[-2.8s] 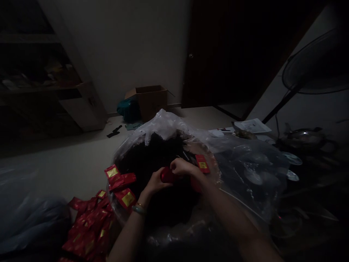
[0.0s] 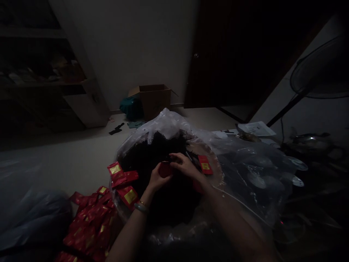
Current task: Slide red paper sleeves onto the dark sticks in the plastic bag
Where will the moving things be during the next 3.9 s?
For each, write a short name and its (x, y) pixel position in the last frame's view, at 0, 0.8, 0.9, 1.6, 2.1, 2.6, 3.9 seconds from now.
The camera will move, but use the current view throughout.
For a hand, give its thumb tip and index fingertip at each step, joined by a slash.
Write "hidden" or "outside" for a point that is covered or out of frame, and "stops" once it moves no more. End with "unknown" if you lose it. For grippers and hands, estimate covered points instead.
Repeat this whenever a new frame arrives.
red foil packet with gold label: (165, 171) (167, 178) (165, 176) (166, 179) (167, 181) (167, 181) (167, 184)
black handheld heat sealer: (191, 158) (191, 158) (191, 158) (172, 165) stops
left hand: (172, 175)/(168, 164) (174, 173)/(171, 170) (173, 172)/(170, 169) (174, 176)/(171, 171) (175, 178)/(173, 173) (175, 177)/(172, 173) (162, 162)/(171, 171)
right hand: (169, 162)/(168, 157) (178, 160)/(178, 156) (185, 162)/(188, 154) (172, 170)/(169, 167) (171, 171)/(169, 170) stops

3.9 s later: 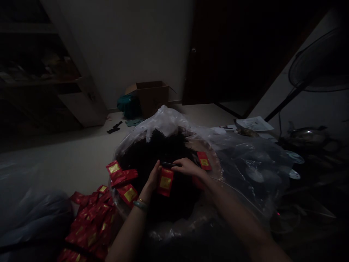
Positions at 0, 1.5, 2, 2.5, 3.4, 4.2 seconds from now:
red foil packet with gold label: (166, 182) (169, 182) (92, 204) hidden hidden hidden
red foil packet with gold label: (204, 161) (204, 161) (204, 161) (192, 163) (165, 169) (163, 170)
black handheld heat sealer: (169, 164) (184, 164) stops
left hand: (161, 160)/(170, 168) (163, 163)/(165, 170) (157, 159)/(167, 161) (162, 160)/(169, 163) (165, 165)/(168, 166) (158, 168)/(159, 167)
right hand: (171, 168)/(170, 168) (168, 164)/(168, 167) (164, 149)/(162, 145) unknown

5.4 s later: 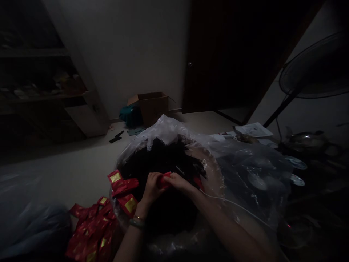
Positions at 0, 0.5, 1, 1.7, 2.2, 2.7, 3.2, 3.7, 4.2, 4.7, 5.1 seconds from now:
red foil packet with gold label: (164, 181) (163, 180) (158, 178) (149, 176) stops
small bunch of dark sticks: hidden hidden hidden hidden hidden (165, 178) (167, 170) (164, 166) (157, 165) (153, 168) hidden
left hand: (167, 185)/(164, 176) (165, 183)/(163, 173) (160, 181)/(157, 172) (154, 176)/(147, 169) (154, 176)/(147, 169) (154, 176)/(147, 169) (155, 177)/(148, 170) stops
right hand: (162, 178)/(163, 184) (165, 177)/(163, 181) (164, 163)/(158, 177) (159, 180)/(165, 164) (165, 200)/(163, 170) (167, 183)/(162, 176) (167, 174)/(164, 168) (165, 170)/(159, 164) (158, 171)/(152, 163) (155, 171)/(148, 166) (152, 179)/(153, 174)

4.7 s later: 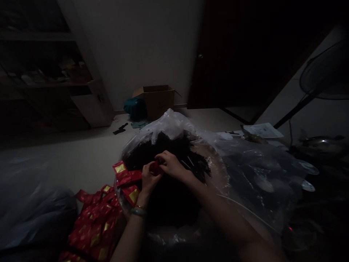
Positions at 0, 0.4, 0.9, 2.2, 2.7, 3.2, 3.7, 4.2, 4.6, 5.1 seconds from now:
red foil packet with gold label: (155, 169) (155, 169) (158, 170) (164, 174) (163, 183) (166, 170) (167, 170) (168, 169) (165, 172) (163, 178)
left hand: (161, 171)/(155, 163) (159, 172)/(154, 163) (162, 172)/(156, 163) (170, 180)/(168, 174) (163, 170)/(165, 175) (171, 184)/(168, 177) (170, 184)/(168, 177) (170, 185)/(169, 175) (168, 182)/(165, 164) (166, 173)/(166, 171)
right hand: (161, 164)/(154, 159) (157, 172)/(158, 168) (161, 168)/(159, 167) (169, 158)/(168, 159) (165, 171)/(164, 169) (171, 160)/(172, 161) (173, 172)/(172, 167) (176, 173)/(173, 170) (174, 173)/(172, 173) (166, 171)/(167, 168)

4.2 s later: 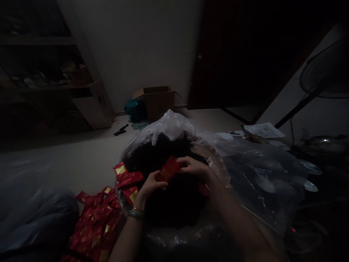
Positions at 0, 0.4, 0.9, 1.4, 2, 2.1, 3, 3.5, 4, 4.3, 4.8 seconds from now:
red foil packet with gold label: (168, 170) (165, 173) (163, 179) (165, 185) (164, 182) (164, 182) (165, 180) (163, 178) (164, 179) (164, 180) (167, 182)
left hand: (170, 186)/(168, 176) (168, 183)/(165, 165) (166, 174)/(166, 172) (167, 174)/(167, 172) (172, 182)/(169, 174) (172, 183)/(169, 175) (172, 183)/(168, 176) (170, 179)/(166, 172) (172, 183)/(169, 172) (171, 184)/(168, 170) (172, 190)/(169, 168)
right hand: (176, 174)/(173, 171) (174, 173)/(172, 174) (166, 172)/(166, 169) (168, 171)/(169, 173) (167, 171)/(167, 172) (167, 172)/(166, 170) (174, 166)/(173, 165) (190, 173)/(193, 166) (168, 168)/(166, 171) (165, 176)/(162, 175) (169, 186)/(165, 185)

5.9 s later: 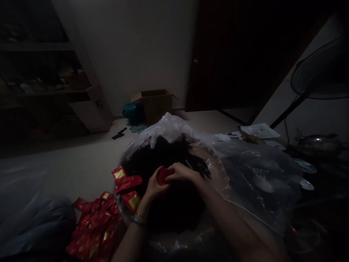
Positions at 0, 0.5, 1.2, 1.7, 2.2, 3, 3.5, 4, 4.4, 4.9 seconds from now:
red foil packet with gold label: (164, 177) (162, 177) (166, 179) (164, 183) (160, 181) (163, 184) (164, 185) stops
black handheld heat sealer: (189, 165) (189, 165) (189, 165) (189, 165) (186, 167) (166, 172) (166, 171) (167, 171) (166, 170) (167, 173)
left hand: (170, 184)/(163, 166) (171, 183)/(165, 170) (163, 175)/(166, 174) (170, 181)/(168, 175) (167, 177)/(165, 174) (172, 183)/(169, 179) (172, 186)/(170, 180) (172, 186)/(170, 179) (173, 187)/(170, 180) (171, 182)/(169, 179)
right hand: (167, 180)/(167, 179) (168, 181)/(168, 180) (168, 175)/(165, 171) (168, 168)/(168, 170) (187, 173)/(189, 166) (168, 175)/(166, 175) (169, 174)/(166, 175) (169, 174)/(166, 174) (169, 175)/(167, 175) (169, 177)/(167, 178)

